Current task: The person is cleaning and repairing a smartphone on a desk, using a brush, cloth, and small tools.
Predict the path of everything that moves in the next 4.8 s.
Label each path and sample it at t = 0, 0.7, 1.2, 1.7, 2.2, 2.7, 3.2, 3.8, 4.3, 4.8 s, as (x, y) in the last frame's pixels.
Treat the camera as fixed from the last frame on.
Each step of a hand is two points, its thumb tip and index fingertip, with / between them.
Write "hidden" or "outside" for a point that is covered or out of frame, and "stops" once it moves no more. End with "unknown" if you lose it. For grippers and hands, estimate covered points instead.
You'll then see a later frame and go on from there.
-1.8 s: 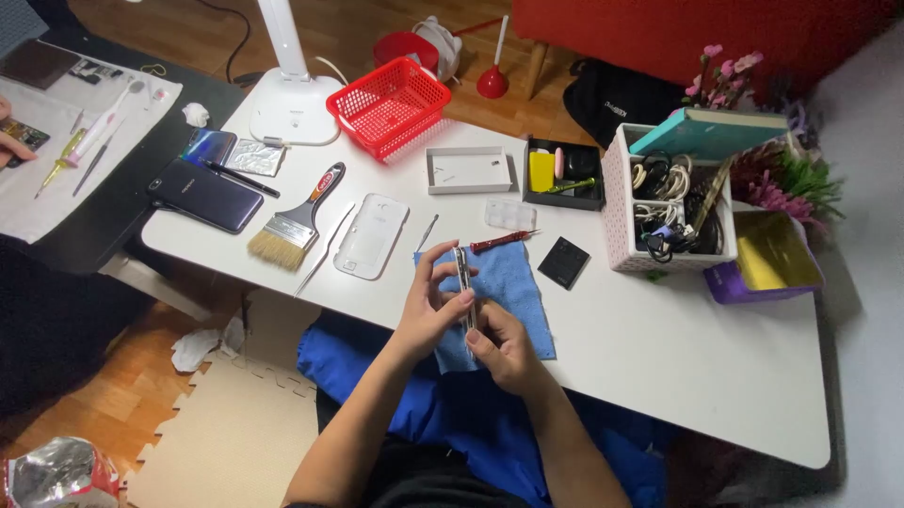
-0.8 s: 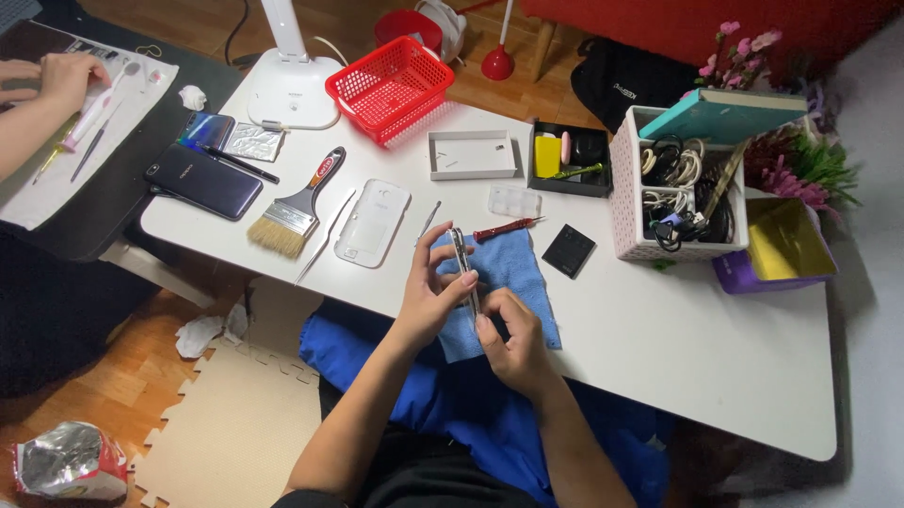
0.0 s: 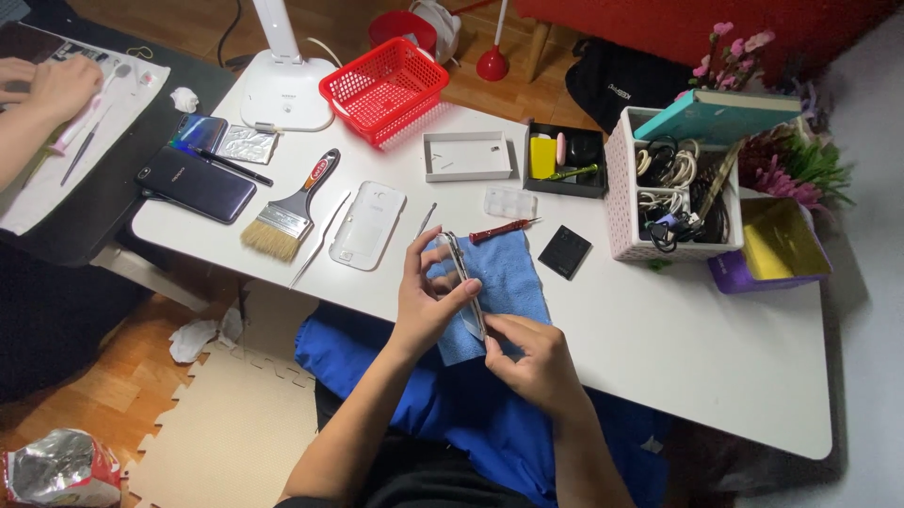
white smartphone: (465, 285) (466, 281) (463, 277) (462, 276) (462, 276) (459, 276) (458, 281) (461, 297) (472, 303) (472, 301)
left hand: (477, 284)/(435, 227) (475, 275)/(438, 228) (468, 272)/(429, 225) (466, 269)/(428, 225) (469, 275)/(433, 224) (465, 272)/(430, 222) (463, 268)/(424, 227) (465, 261)/(454, 231) (477, 269)/(471, 247) (471, 266)/(468, 247)
right hand: (482, 340)/(476, 322) (491, 334)/(484, 307) (497, 329)/(508, 294) (497, 328)/(509, 287) (495, 329)/(491, 297) (493, 329)/(486, 290) (490, 320)/(481, 301) (462, 300)/(461, 329) (473, 306)/(477, 334) (471, 308)/(476, 330)

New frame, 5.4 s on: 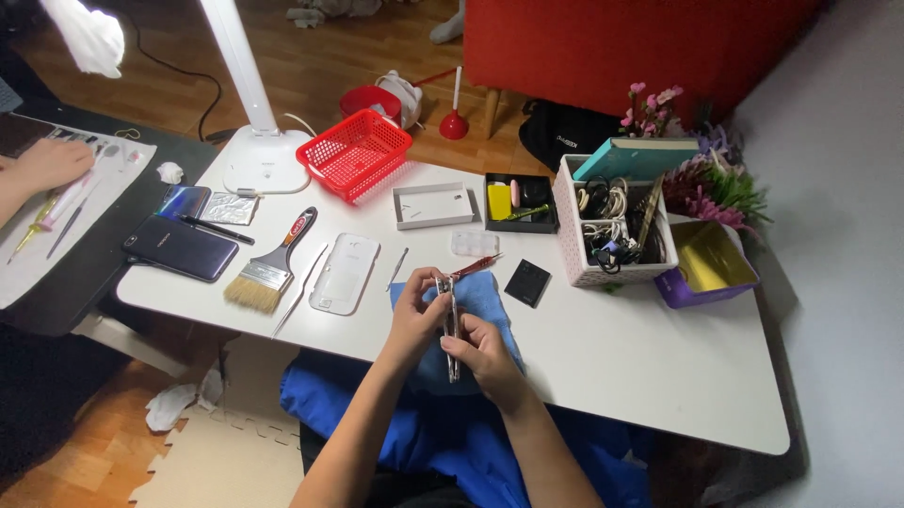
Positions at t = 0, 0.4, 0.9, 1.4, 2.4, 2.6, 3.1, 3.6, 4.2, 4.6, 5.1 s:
white smartphone: (449, 327) (452, 331) (456, 329) (457, 328) (462, 213) (464, 212) (474, 223) (473, 238) (503, 233) (500, 232) (476, 266)
blue cleaning cloth: (477, 309) (477, 309) (477, 309) (477, 309) (477, 309) (477, 309) (477, 309) (477, 309) (477, 309) (477, 309) (461, 336)
left hand: (450, 293)/(443, 281) (453, 297)/(445, 283) (456, 302)/(452, 281) (460, 295)/(451, 282) (439, 181)/(425, 180) (450, 186)/(429, 176) (451, 187)/(454, 187) (474, 219)/(469, 209) (498, 221)/(495, 221) (485, 219)/(473, 199) (469, 358)/(459, 310)
right hand: (439, 338)/(452, 347) (447, 357)/(454, 352) (458, 370)/(448, 348) (460, 374)/(461, 349) (489, 240)/(487, 226) (484, 244)/(492, 230) (501, 237)/(505, 239) (492, 244)/(498, 253) (523, 224)/(523, 229) (513, 228)/(523, 268) (496, 256)/(493, 284)

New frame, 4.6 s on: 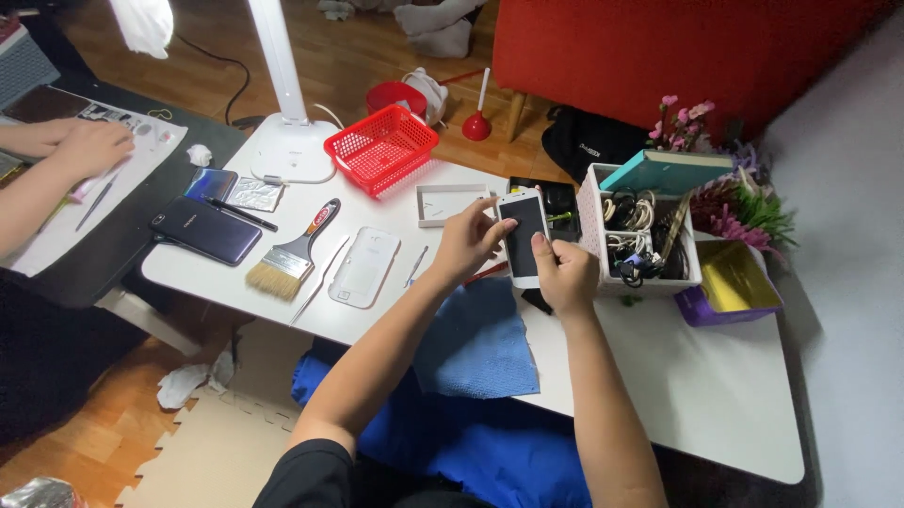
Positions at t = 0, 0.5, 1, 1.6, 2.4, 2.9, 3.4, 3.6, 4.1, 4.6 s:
white smartphone: (525, 237) (502, 270) (464, 309) (475, 347) (469, 356) (491, 319) stops
red precision screwdriver: (489, 272) (489, 272) (489, 272) (474, 265) (475, 275) (532, 236) (534, 225) (529, 228) stops
left hand: (512, 222)/(500, 202) (487, 362)/(479, 313) (472, 332)/(444, 272) (475, 382)/(467, 298) (461, 386)/(460, 328) (497, 351)/(482, 286) (504, 346)/(489, 290) stops
right hand: (539, 233)/(546, 274) (523, 261)/(518, 289) (473, 329)/(477, 315) (487, 276)/(478, 259) (481, 274)/(485, 273) (531, 243)/(532, 240) (536, 233)/(533, 230) (530, 237)/(528, 232) (532, 238)/(533, 240) (525, 239)/(527, 243)

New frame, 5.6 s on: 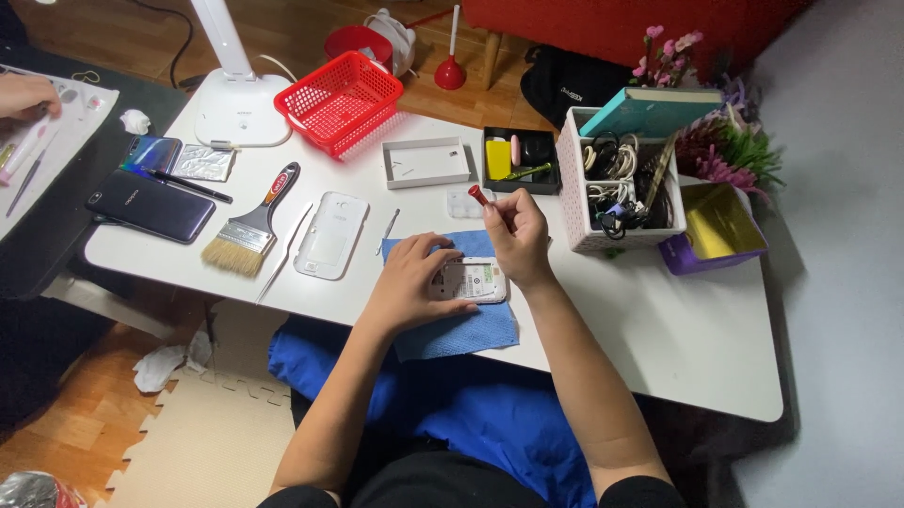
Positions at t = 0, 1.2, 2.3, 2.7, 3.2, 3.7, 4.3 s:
white smartphone: (465, 281) (466, 280) (468, 282) (460, 268) (449, 256) (446, 255) (442, 258)
red precision screwdriver: (482, 199) (513, 203) (459, 226) (449, 224) stops
left hand: (476, 312)/(460, 256) (477, 313)/(461, 257) (477, 313)/(461, 257) (471, 296)/(447, 237) (421, 292)/(406, 265) (418, 288)/(405, 265) (355, 287)/(354, 281)
right hand: (487, 206)/(490, 212) (486, 200)/(489, 208) (480, 227)/(466, 217) (481, 245)/(465, 241) (481, 241)/(466, 239) (472, 252)/(464, 238) (489, 224)/(478, 222)

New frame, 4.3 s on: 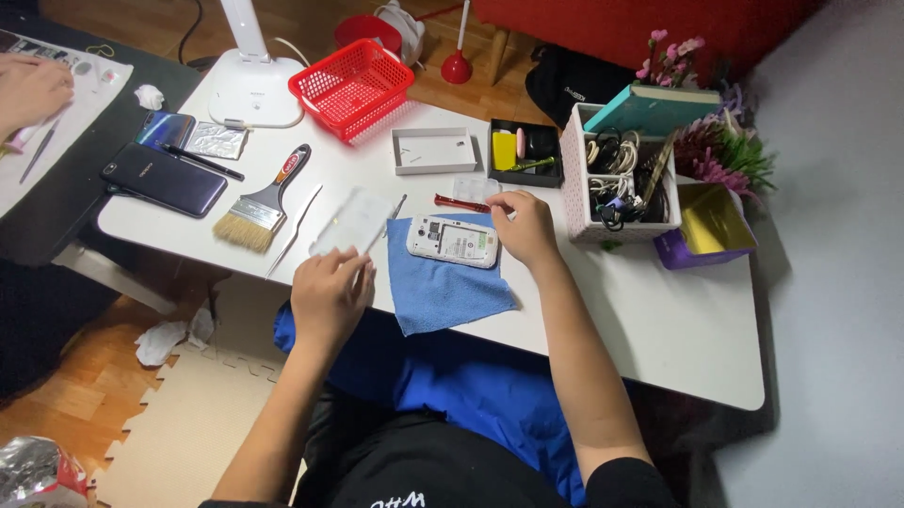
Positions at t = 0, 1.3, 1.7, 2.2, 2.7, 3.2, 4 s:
black phone battery: hidden (515, 231) (468, 237) (454, 240) (460, 242) (465, 241) (464, 235)
left hand: (366, 264)/(365, 258) (379, 270)/(356, 250) (376, 269)/(358, 248) (374, 268)/(355, 251) (446, 254)/(447, 246) (449, 257)/(448, 251) (445, 257)/(442, 209)
right hand: (497, 208)/(487, 206) (511, 204)/(509, 201) (477, 237)/(474, 208) (464, 235)/(467, 226) (461, 240)/(471, 221) (462, 259)/(469, 223) (463, 255)/(472, 218)

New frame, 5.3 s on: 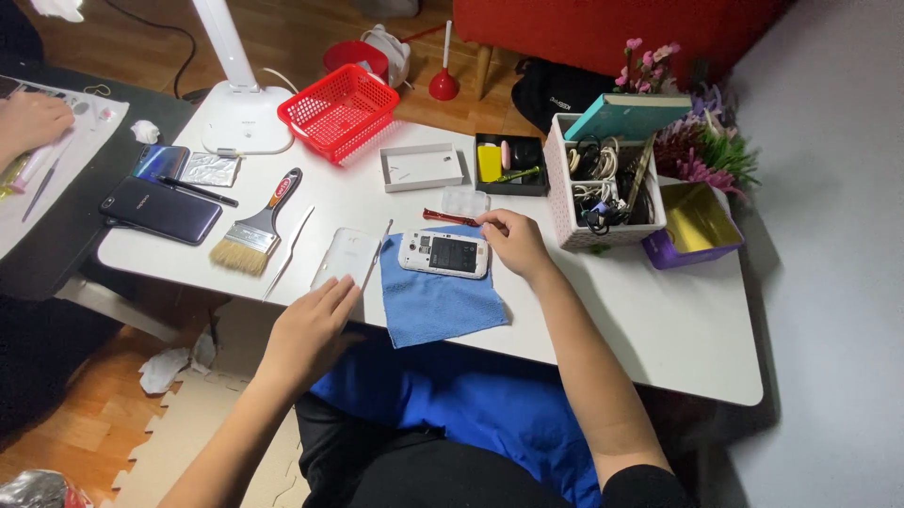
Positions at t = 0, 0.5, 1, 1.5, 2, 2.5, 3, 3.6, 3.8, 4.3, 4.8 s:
white smartphone: (444, 254) (444, 254) (438, 256) (432, 257) (441, 253) (437, 222) (442, 214) (446, 220) (444, 225) (465, 193) (477, 191)
white phone back cover: (346, 264) (433, 239) (437, 250) (432, 251) (440, 248) (441, 221) (448, 216) hidden hidden hidden hidden
left hand: (359, 337)/(356, 284) (445, 284)/(428, 279) (421, 277)/(413, 248) (411, 266)/(416, 260) (414, 265)/(425, 250) (417, 229)/(429, 216) (420, 222)/(429, 216) (428, 225)/(429, 241) (444, 234)/(438, 226) (430, 337)/(441, 321) (444, 350)/(439, 305)
right hand: (486, 227)/(476, 221) (432, 273)/(446, 205) (453, 279)/(424, 238) (444, 266)/(429, 236) (445, 271)/(440, 226) (448, 237)/(455, 226) (468, 227)/(467, 222) (493, 215)/(482, 229) (481, 222)/(495, 253) (472, 229)/(465, 220) (488, 218)/(484, 210)

